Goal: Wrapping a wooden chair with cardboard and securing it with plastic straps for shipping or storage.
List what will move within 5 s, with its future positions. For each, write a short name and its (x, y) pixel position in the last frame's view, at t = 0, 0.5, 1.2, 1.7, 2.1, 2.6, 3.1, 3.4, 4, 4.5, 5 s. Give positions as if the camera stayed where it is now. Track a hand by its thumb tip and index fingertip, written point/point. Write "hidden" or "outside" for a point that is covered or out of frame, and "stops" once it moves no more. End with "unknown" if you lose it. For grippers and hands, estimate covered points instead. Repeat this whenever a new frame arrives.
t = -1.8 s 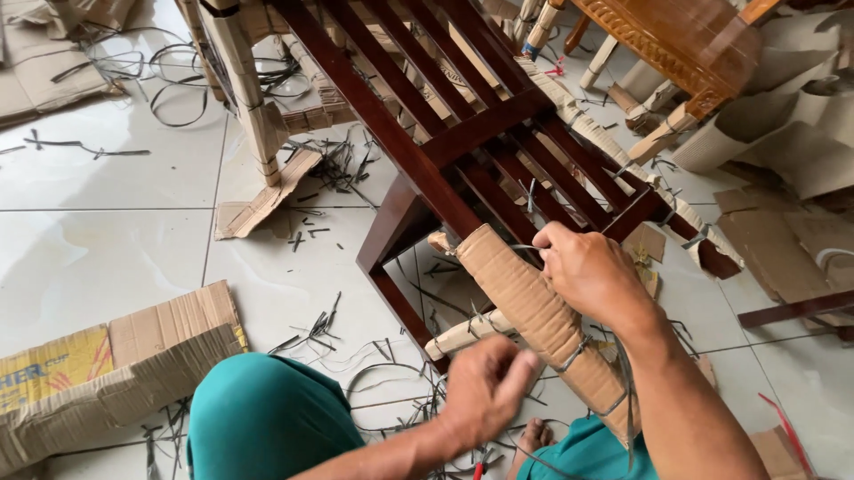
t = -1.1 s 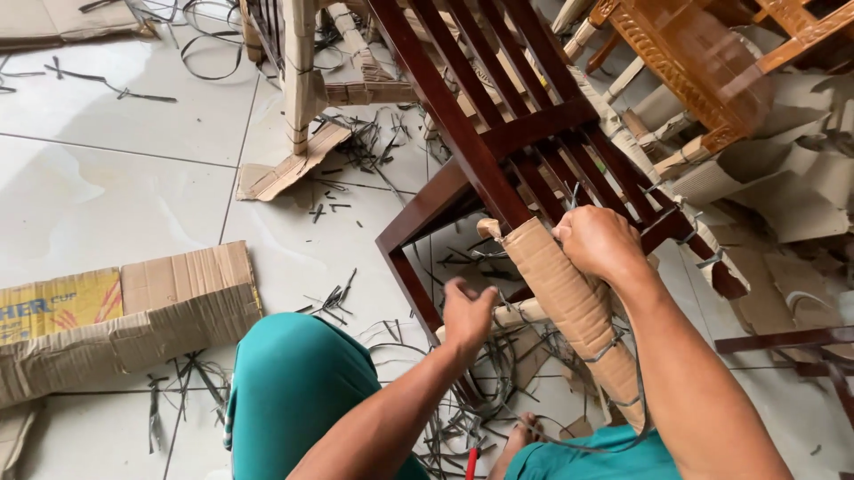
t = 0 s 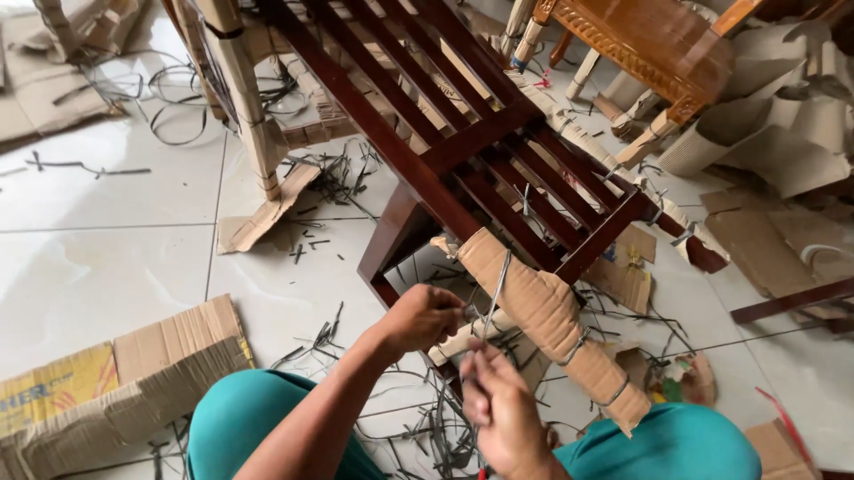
dark gray plastic strap: (499, 287) (486, 260) (478, 278) (476, 271) (472, 277) (502, 267) (495, 263) (480, 252) (493, 255) (497, 259) (495, 252)
left hand: (465, 308)/(469, 314) (459, 265)/(468, 275) (476, 282)/(481, 289) (466, 258)/(471, 281) (465, 275)/(480, 280) (490, 290)/(495, 286) (481, 279)/(476, 276) (484, 264)/(480, 269) (472, 271)/(468, 272) (474, 251)/(477, 272) (467, 229)/(472, 257)
right hand: (478, 350)/(467, 344) (444, 311)/(432, 302) (496, 283)/(489, 280) (480, 275)/(479, 273) (487, 260)/(488, 275) (508, 277)/(502, 293) (516, 269)/(511, 270) (497, 246)/(480, 246) (516, 224)/(522, 229) (528, 249)/(531, 257) (513, 234)/(517, 243)

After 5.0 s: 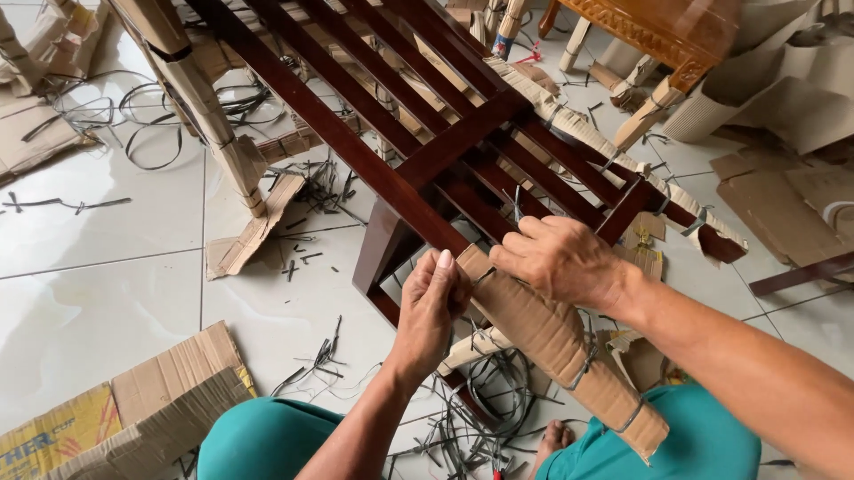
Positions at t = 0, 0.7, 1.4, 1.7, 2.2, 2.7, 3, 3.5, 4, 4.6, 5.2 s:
dark gray plastic strap: (482, 275) (480, 273) (469, 289) (473, 285) (471, 285) (471, 285) (473, 286) (471, 286) (461, 298) (470, 285) (434, 334)
left hand: (447, 254)/(456, 284) (444, 264)/(448, 291) (457, 298)/(452, 302) (456, 310)/(459, 320) (448, 302)/(454, 304) (446, 297)/(447, 290) (457, 307)/(446, 282) (452, 310)/(444, 279) (438, 295)/(441, 299) (466, 304)/(457, 273) (421, 278)/(449, 312)
right hand: (500, 252)/(506, 260) (521, 244)/(518, 258) (464, 321)/(458, 308) (460, 324)/(464, 295) (449, 334)/(463, 289) (454, 338)/(465, 292) (469, 319)/(473, 289) (458, 317)/(460, 298) (495, 293)/(475, 277) (477, 260)/(484, 257) (531, 330)/(540, 281)

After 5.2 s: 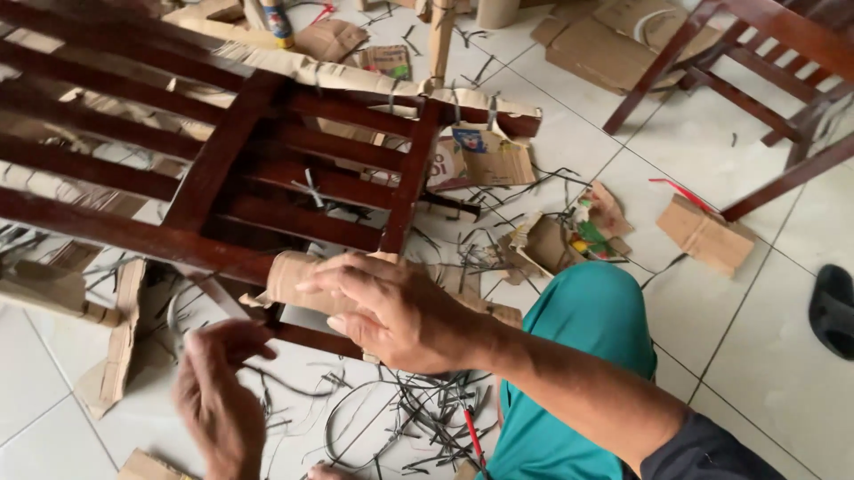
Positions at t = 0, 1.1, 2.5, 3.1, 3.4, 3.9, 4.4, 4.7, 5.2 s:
long gray plastic strap: (663, 271) (663, 271) (703, 72) (236, 147) (240, 137) (248, 120) (254, 114) (255, 142) (256, 183)
beige corrugated cardboard piece: (544, 243) (544, 243) (571, 163) (322, 248) (282, 307) (291, 227) (260, 209) (243, 202) (248, 275)
left hand: (207, 333)/(271, 341) (398, 295)/(388, 281) (382, 254)/(416, 251) (179, 285)/(208, 259) (144, 309)/(225, 280) (162, 309)/(195, 312) (202, 284)/(194, 268) (147, 290)/(100, 269) (154, 282)/(110, 242)
right hand: (333, 322)/(304, 279) (703, 285)/(690, 259) (652, 161)/(622, 122) (376, 230)/(350, 216) (355, 314)/(337, 333) (341, 194)/(323, 172) (295, 197)/(279, 153) (268, 193)/(276, 121) (371, 209)/(333, 184)

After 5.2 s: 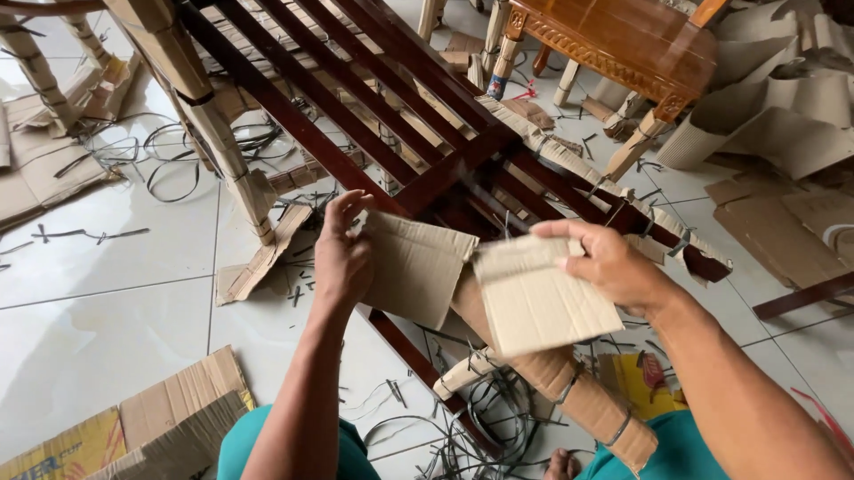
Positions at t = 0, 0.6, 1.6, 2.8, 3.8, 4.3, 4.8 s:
long gray plastic strap: (487, 207) hidden (772, 176) hidden hidden hidden hidden
beige corrugated cardboard piece: (411, 267) (425, 255) (413, 244) (405, 256) (402, 256) (398, 260) (405, 249)
square beige cardboard piece: (544, 293) (523, 322) (728, 252) hidden hidden hidden hidden
left hand: (366, 237)/(361, 196) (402, 226)/(380, 213) (431, 240)/(401, 213) (401, 263)/(364, 248) (408, 283)/(408, 286) (395, 270)/(396, 276) (398, 259)/(406, 262)
right hand: (561, 270)/(536, 235) (552, 300)/(530, 258) (771, 245)/(778, 212) (437, 278)/(432, 242) (443, 267)/(436, 233) (451, 268)/(438, 235) (469, 256)/(461, 242)

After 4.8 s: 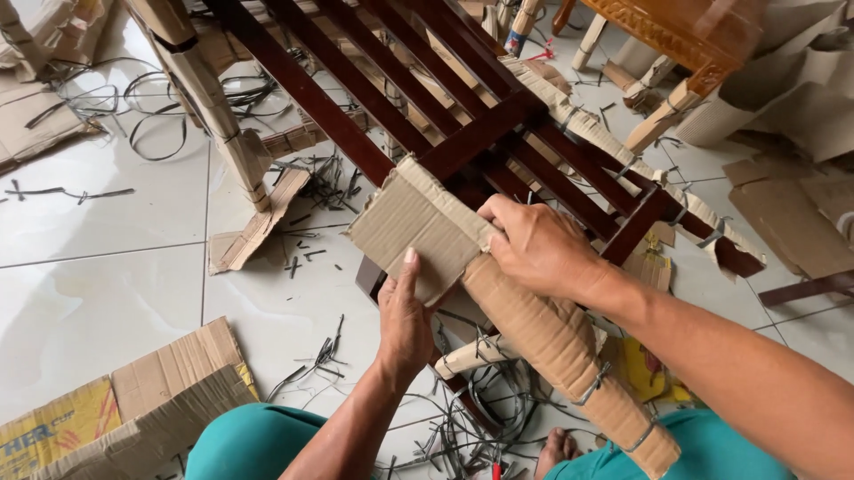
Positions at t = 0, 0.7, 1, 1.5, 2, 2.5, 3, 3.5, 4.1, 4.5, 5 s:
beige corrugated cardboard piece: (419, 231) (429, 238) (422, 237) (446, 246) (430, 250) (421, 251) (428, 223) (430, 221) (426, 215) (435, 224) (452, 241)
left hand: (412, 242)/(419, 243) (441, 252)/(442, 252) (435, 265)/(437, 262) (436, 268)/(434, 260) (430, 281)/(425, 278) (434, 274)/(426, 266) (440, 248)/(461, 255) (438, 263)/(443, 239) (451, 212)/(448, 218) (453, 216)/(445, 217) (413, 183)/(449, 197)
right hand: (492, 242)/(482, 225) (494, 246)/(459, 213) (455, 264)/(453, 212) (453, 192)/(436, 207) (453, 217)/(446, 194) (432, 247)/(446, 229) (438, 240)/(452, 239) (442, 236)/(451, 229) (439, 245)/(452, 218) (449, 267)/(459, 211) (481, 249)/(475, 233)

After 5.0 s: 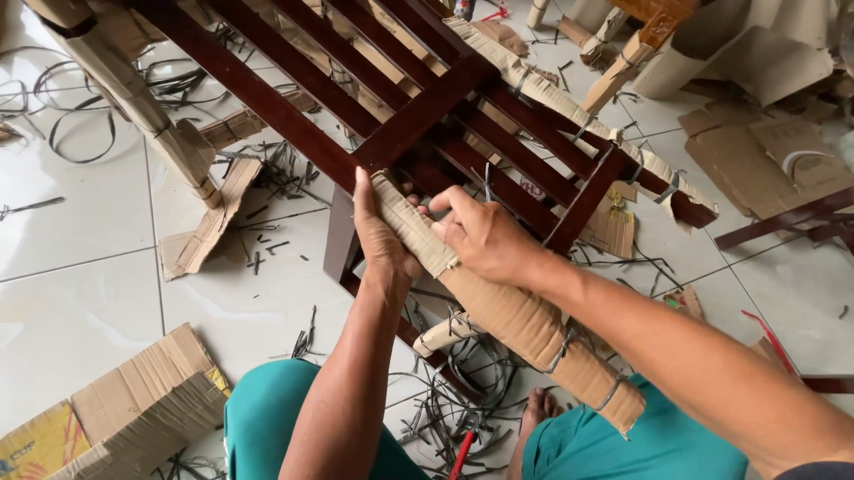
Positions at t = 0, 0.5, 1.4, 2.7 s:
beige corrugated cardboard piece: (411, 224) (399, 221) (395, 215) (409, 226)
left hand: (364, 167)/(404, 178) (386, 182)/(401, 189) (413, 196)/(414, 201) (429, 216)/(422, 224)
right hand: (441, 230)/(434, 213) (419, 263)/(430, 217) (423, 259)/(434, 229) (708, 366)/(706, 369)

